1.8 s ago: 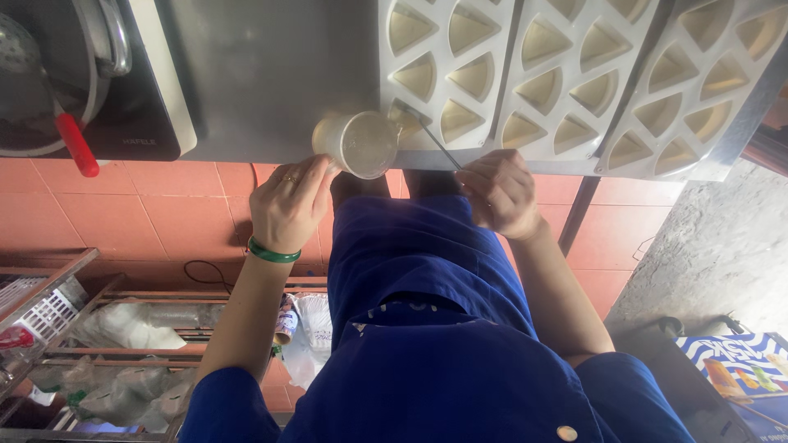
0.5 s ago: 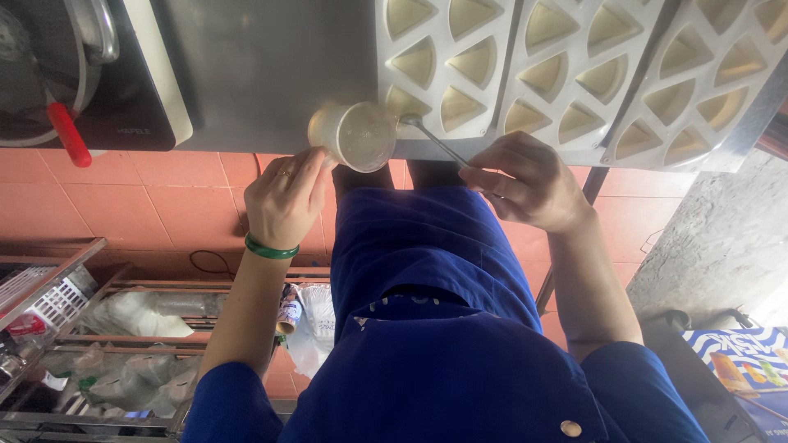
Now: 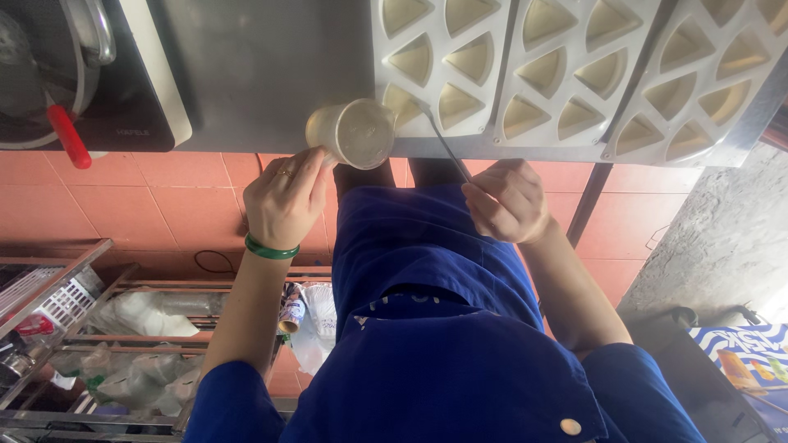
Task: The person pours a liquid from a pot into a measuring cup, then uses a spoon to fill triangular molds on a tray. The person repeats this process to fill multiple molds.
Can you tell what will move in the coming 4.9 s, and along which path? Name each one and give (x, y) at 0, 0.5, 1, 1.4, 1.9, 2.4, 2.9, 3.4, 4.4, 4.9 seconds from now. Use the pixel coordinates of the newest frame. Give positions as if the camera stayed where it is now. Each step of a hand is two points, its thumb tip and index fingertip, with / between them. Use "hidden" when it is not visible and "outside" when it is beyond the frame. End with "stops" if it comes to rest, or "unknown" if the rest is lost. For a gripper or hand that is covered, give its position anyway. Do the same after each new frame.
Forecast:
translucent plastic measuring cup: (352, 133) (353, 130) (350, 117) (337, 83) (335, 77) (334, 78) (333, 75) (333, 71) (335, 66) (332, 50)
long metal spoon: (447, 145) (449, 140) (469, 107) (458, 70) (426, 97) (421, 102) (429, 81) (464, 63) (482, 67) (455, 41)
left hand: (331, 157)/(321, 147) (329, 157)/(320, 147) (315, 145)/(309, 131) (306, 109)/(296, 100) (308, 102)/(297, 90) (310, 103)/(298, 92) (308, 101)/(296, 92) (306, 96)/(294, 87) (304, 91)/(294, 81) (301, 73)/(288, 62)
right hand: (470, 185)/(467, 186) (476, 188)/(475, 188) (534, 160)/(529, 147) (522, 119)/(514, 111) (467, 134)/(461, 133) (453, 146)/(441, 141) (461, 129)/(448, 127) (523, 116)/(510, 112) (543, 107)/(537, 95) (522, 87)/(518, 86)

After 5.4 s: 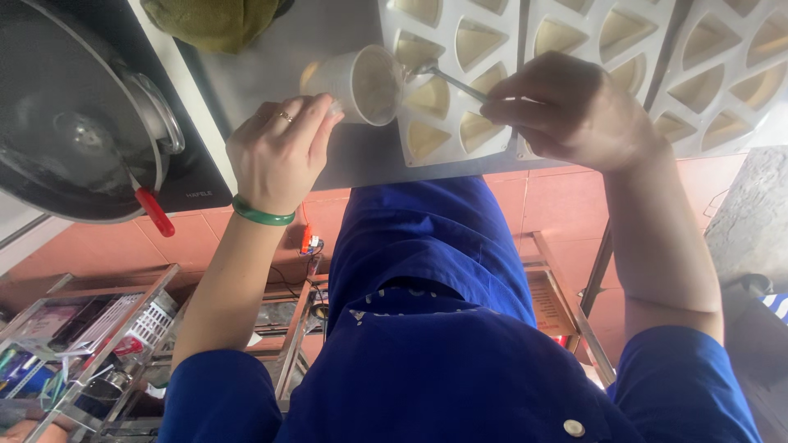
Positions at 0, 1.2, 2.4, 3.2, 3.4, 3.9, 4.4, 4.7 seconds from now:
translucent plastic measuring cup: (355, 86) (357, 84) (358, 80) (360, 71) (354, 57) (355, 42) stops
long metal spoon: (461, 86) (455, 85) (482, 81) (502, 57) (491, 38) (450, 64) (447, 76) (453, 54)
left hand: (335, 112)/(325, 103) (337, 111)/(325, 104) (337, 108)/(328, 100) (329, 96)/(318, 87) (325, 84)/(313, 77) (325, 73)/(317, 64) stops
right hand: (521, 109)/(495, 106) (483, 121)/(477, 127) (525, 124)/(517, 131) (566, 88)/(556, 79) (548, 67)/(543, 59) (486, 101)/(482, 102) (479, 126)/(462, 111) (490, 113)/(473, 97)

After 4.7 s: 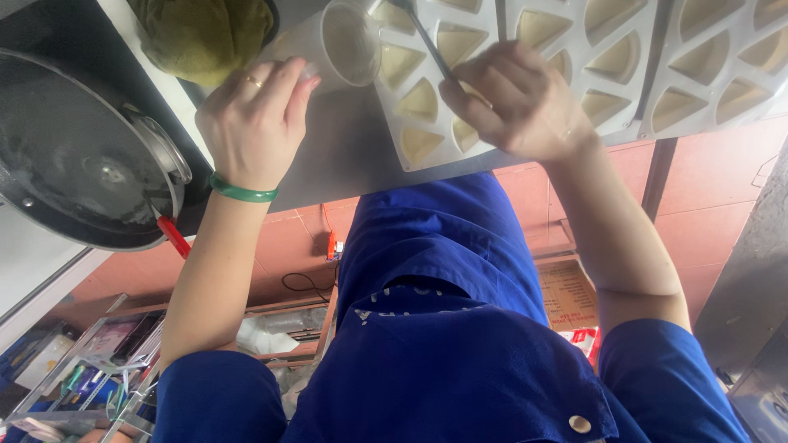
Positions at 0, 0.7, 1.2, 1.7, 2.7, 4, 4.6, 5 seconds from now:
translucent plastic measuring cup: (330, 44) (331, 42) (332, 41) (333, 40) (332, 34) (285, 53) (354, 54) (354, 46)
long metal spoon: (427, 43) (428, 63) (428, 54) (423, 39) (467, 38) (446, 50) (517, 60) (512, 53)
left hand: (309, 81)/(296, 72) (307, 80)/(298, 70) (308, 79)/(296, 69) (310, 77)/(299, 70) (309, 71)/(297, 64) (250, 118)/(240, 108) (337, 87)/(324, 72) (326, 83)/(311, 68)
right hand: (476, 97)/(453, 84) (472, 100)/(453, 100) (463, 107)/(448, 99) (462, 90)/(446, 82) (514, 82)/(497, 81) (509, 83)/(498, 66) (587, 93)/(571, 81) (595, 96)/(578, 80)

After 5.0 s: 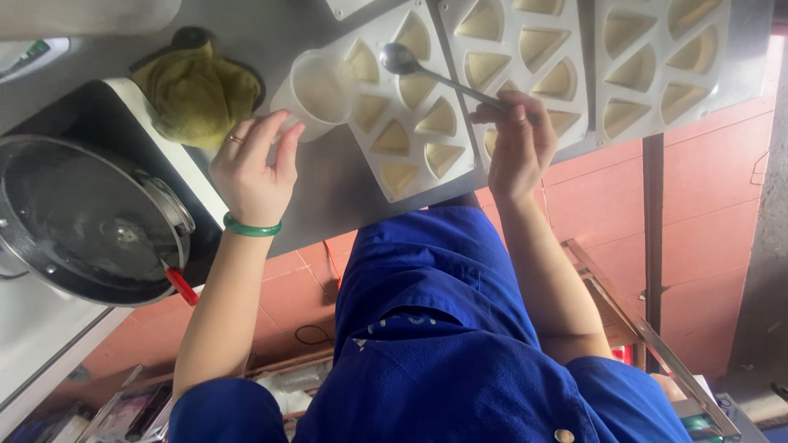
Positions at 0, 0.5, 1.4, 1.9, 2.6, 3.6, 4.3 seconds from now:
translucent plastic measuring cup: (315, 94) (383, 175) (412, 197) (411, 197) (411, 195) (413, 190) (397, 165)
long metal spoon: (448, 82) (489, 137) (468, 176) (471, 174) (476, 171) (485, 157) (471, 140)
left hand: (296, 125)/(282, 115) (375, 205)/(367, 194) (411, 223)/(403, 213) (410, 223)/(402, 213) (410, 221)/(400, 212) (408, 218)/(400, 208) (398, 191)/(390, 181)
right hand: (522, 107)/(507, 96) (556, 156)/(543, 151) (490, 212)/(487, 210) (495, 206)/(499, 203) (501, 203)/(503, 200) (530, 191)/(526, 190) (516, 174)/(514, 170)

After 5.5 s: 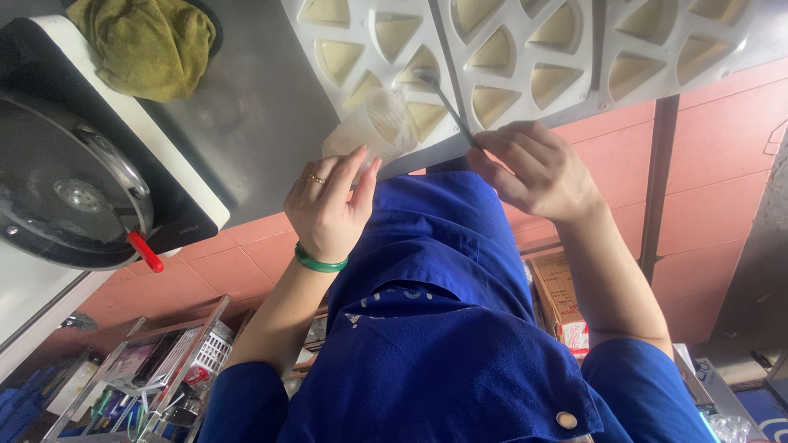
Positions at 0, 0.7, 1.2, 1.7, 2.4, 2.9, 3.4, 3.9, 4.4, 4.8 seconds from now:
translucent plastic measuring cup: (372, 128) (371, 127) (374, 125) (376, 125) (377, 125) (380, 124) (377, 126) (362, 127) (237, 120) (239, 117)
long metal spoon: (451, 111) (449, 112) (449, 122) (460, 112) (473, 111) (472, 112) (472, 111) (478, 115) (454, 111) (448, 109)
left hand: (374, 159)/(362, 149) (373, 156)/(360, 147) (374, 157)/(362, 146) (375, 156)/(363, 145) (379, 153)/(369, 143) (382, 153)/(372, 141) (381, 153)/(371, 140) (345, 166)/(329, 155) (252, 164)/(235, 157) (255, 157)/(242, 151)
right hand: (478, 153)/(475, 151) (482, 151)/(484, 150) (474, 165)/(473, 160) (487, 152)/(491, 155) (507, 154)/(507, 151) (507, 155)/(509, 155) (511, 151)/(511, 151) (539, 139)/(532, 135) (525, 141)/(511, 138) (515, 140)/(502, 139)

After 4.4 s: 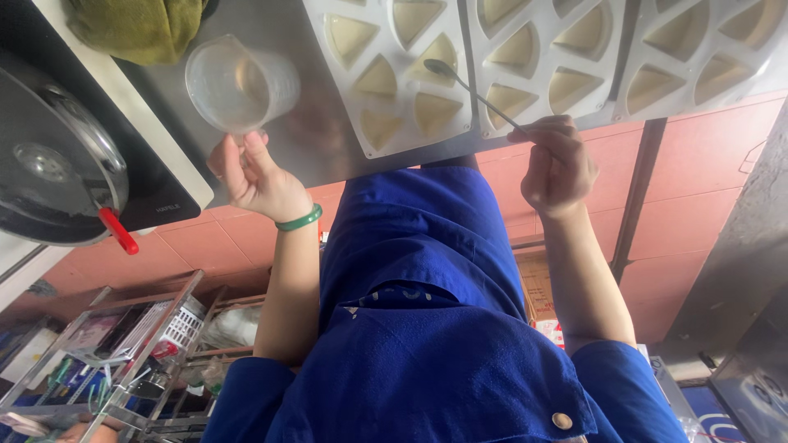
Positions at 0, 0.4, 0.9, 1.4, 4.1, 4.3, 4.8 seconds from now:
translucent plastic measuring cup: (241, 86) (237, 80) (238, 78) (241, 81) hidden (297, 121) (297, 121)
long metal spoon: (479, 98) (473, 96) (472, 94) (470, 89) (291, 172) (391, 160) (515, 169)
left hand: (254, 137)/(235, 127) (256, 130)/(242, 122) (254, 130)/(243, 120) (257, 130)/(243, 120) (282, 166)/(225, 151) (281, 174)/(217, 147) (320, 162)/(271, 138)
right hand: (549, 137)/(538, 132) (539, 135)/(529, 132) (537, 130)/(528, 128) (539, 119)/(532, 112) (311, 221)/(315, 215) (391, 209)/(413, 192) (570, 216)/(559, 208)

